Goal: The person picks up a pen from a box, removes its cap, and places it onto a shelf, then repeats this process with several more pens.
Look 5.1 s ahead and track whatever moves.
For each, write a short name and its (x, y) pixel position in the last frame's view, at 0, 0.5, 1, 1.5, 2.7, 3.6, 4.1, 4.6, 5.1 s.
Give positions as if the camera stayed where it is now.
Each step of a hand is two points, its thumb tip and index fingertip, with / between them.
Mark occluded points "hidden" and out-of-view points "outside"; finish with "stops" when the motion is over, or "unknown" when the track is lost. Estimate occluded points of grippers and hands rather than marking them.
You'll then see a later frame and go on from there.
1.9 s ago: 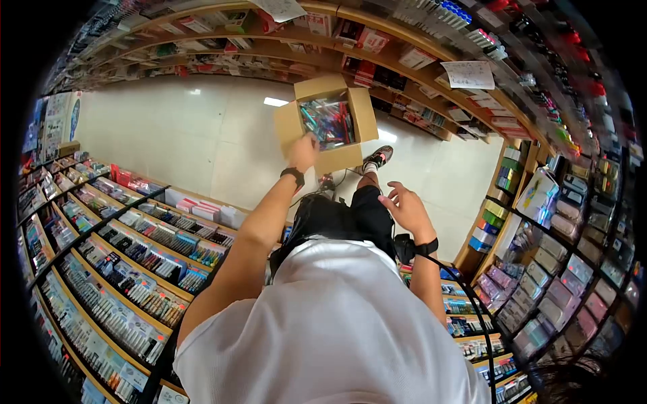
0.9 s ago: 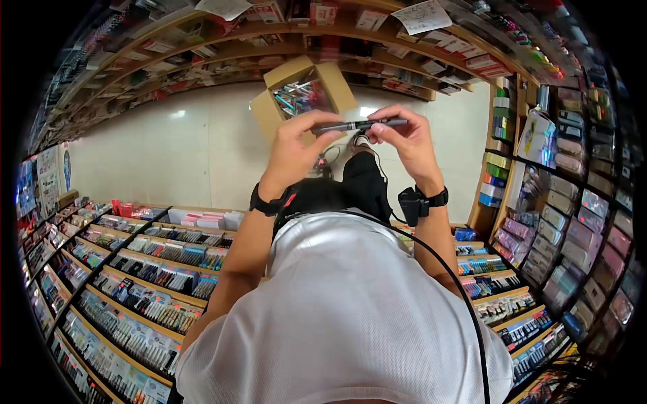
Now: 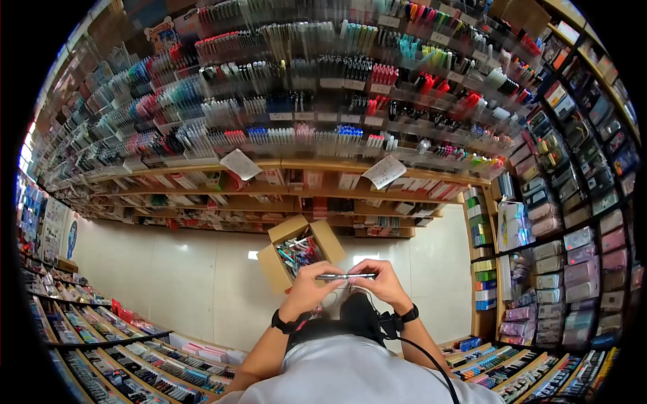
black and gray pen: (346, 277) (328, 277) (314, 282) (316, 276) (312, 277) (321, 276) (319, 275) (316, 278) (315, 279)
left hand: (341, 280)/(341, 271) (321, 281)/(319, 272) (312, 286)/(311, 279) (310, 279)/(307, 271) (319, 276)/(317, 269) (327, 280)/(326, 269) (325, 277)/(327, 271) (325, 279)/(324, 276) (317, 277)/(319, 271)
right hand: (351, 277)/(351, 272) (338, 279)/(337, 273) (321, 282)/(319, 277) (341, 270)/(338, 266) (331, 292)/(332, 287) (339, 291)/(343, 286) (338, 291)/(340, 287) stops

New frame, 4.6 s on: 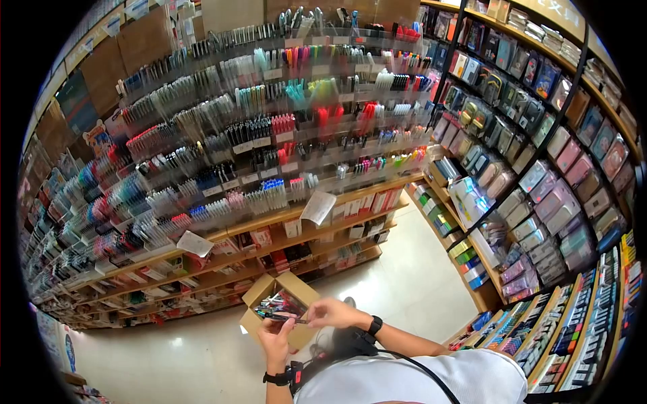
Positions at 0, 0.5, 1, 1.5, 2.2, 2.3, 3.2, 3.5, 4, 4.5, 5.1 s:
black and gray pen: (284, 318) (284, 319) (278, 317) (281, 316) (286, 312) (283, 312) (282, 314) (289, 315) (322, 326) (328, 327) (321, 327)
left hand: (292, 316)/(290, 314) (284, 317)/(285, 312) (276, 315)/(284, 315) (279, 317)/(288, 316) (284, 317)/(291, 322) (279, 317)/(288, 321) (280, 317)/(289, 318) (288, 318)/(292, 317) (322, 340)/(319, 334) outside outside
right hand: (309, 324)/(310, 320) (307, 328)/(310, 323) (308, 325)/(310, 324) (308, 324)/(310, 324) (309, 322)/(311, 323) (309, 323)/(311, 323) (311, 322)/(314, 323) (311, 322)/(313, 323) (318, 304)/(309, 319) (321, 293)/(322, 322) (314, 294)/(316, 321)

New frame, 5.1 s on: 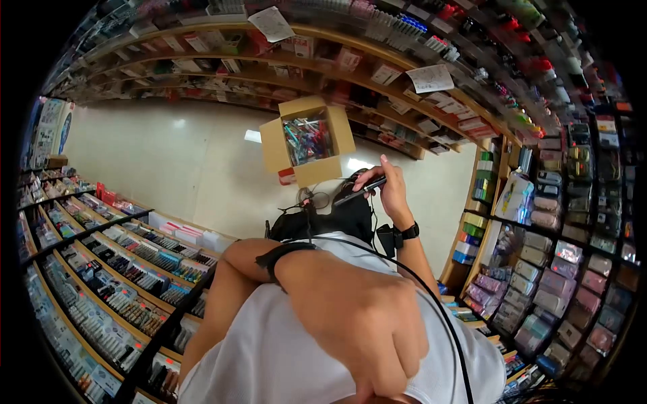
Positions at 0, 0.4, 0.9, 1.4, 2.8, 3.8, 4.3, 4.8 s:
black and gray pen: (361, 191) (367, 185) (352, 186) (302, 144) hidden hidden hidden hidden
clear silver pen: hidden hidden hidden hidden (372, 160) (396, 166) (395, 172) (392, 169)
left hand: outside/(369, 378) (363, 220)/(370, 221) (348, 203)/(342, 193) (307, 151)/(300, 153) (361, 141)/(361, 129) (367, 191)/(366, 177) (379, 198)/(375, 183) (373, 191)/(370, 179)
right hand: (383, 153)/(360, 182) (386, 154)/(362, 172) (364, 165)/(353, 166) (383, 190)/(379, 189) (383, 197)/(391, 153) (406, 154)/(420, 133) (410, 156)/(419, 138) (404, 153)/(413, 138)

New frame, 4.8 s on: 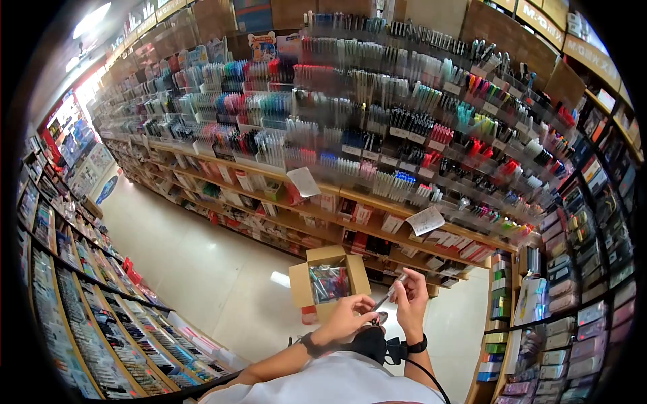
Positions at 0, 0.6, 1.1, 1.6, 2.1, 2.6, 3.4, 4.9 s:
clear silver pen: (389, 294) (391, 292) (376, 302) (373, 298) (367, 293) (371, 290) (373, 285) (381, 304)
left hand: (376, 312)/(374, 304) (371, 301)/(369, 291) (269, 388)/(350, 397) (260, 376)/(323, 401) (256, 392)/outside (253, 390)/outside (365, 306)/(362, 300) (356, 298)/(355, 298)
right hand: (397, 280)/(403, 269) (399, 279)/(406, 266) (380, 288)/(384, 272) (377, 285)/(381, 268) (369, 281)/(374, 266) (376, 276)/(379, 259) (382, 266)/(378, 248) (406, 266)/(407, 281)

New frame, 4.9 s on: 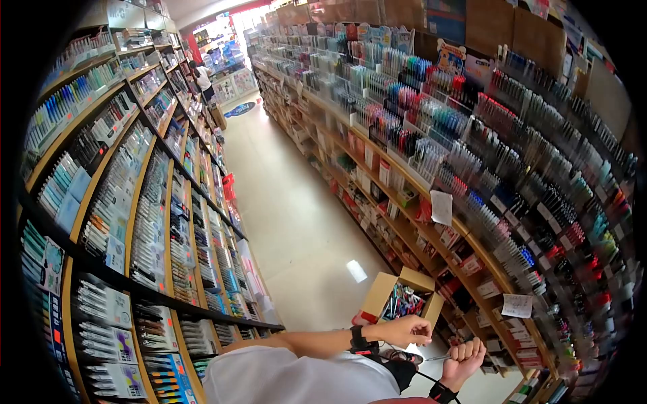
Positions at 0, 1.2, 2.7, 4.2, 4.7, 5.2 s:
clear silver pen: (441, 358) (447, 355) (446, 360) (429, 383) (427, 386) (451, 377)
left hand: (428, 341)/(427, 340) (431, 339)/(426, 337) (432, 343)/(433, 337) (477, 269)/(408, 162) (475, 224)/(481, 109) (446, 77)/(428, 8)
right hand: (482, 338)/(474, 352) (488, 335)/(475, 350) (490, 340)/(477, 355) (428, 369)/(434, 376) (429, 367)/(437, 374) (432, 373)/(437, 376)

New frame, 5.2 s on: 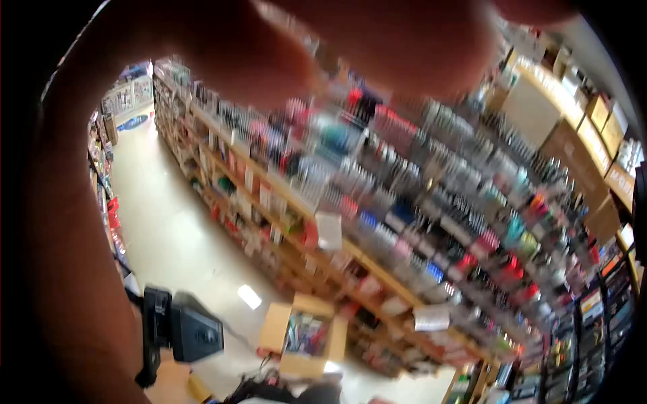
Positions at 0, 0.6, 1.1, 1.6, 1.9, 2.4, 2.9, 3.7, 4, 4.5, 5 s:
clear silver pen: outside (422, 386) (421, 385) (415, 384) (414, 385) outside outside outside outside outside hidden
left hand: (348, 68)/outside (369, 392)/(403, 323) (336, 398)/(348, 379) (336, 403)/(343, 388) (334, 402)/(342, 387) (342, 402)/(346, 386) (332, 395)/(333, 382) (336, 396)/(337, 382) (335, 399)/(337, 386) outside/(350, 387) outside
right hand: outside (443, 379)/(422, 383) (457, 376)/(448, 381) (447, 377)/(436, 379) (445, 378)/(432, 379) outside outside unknown

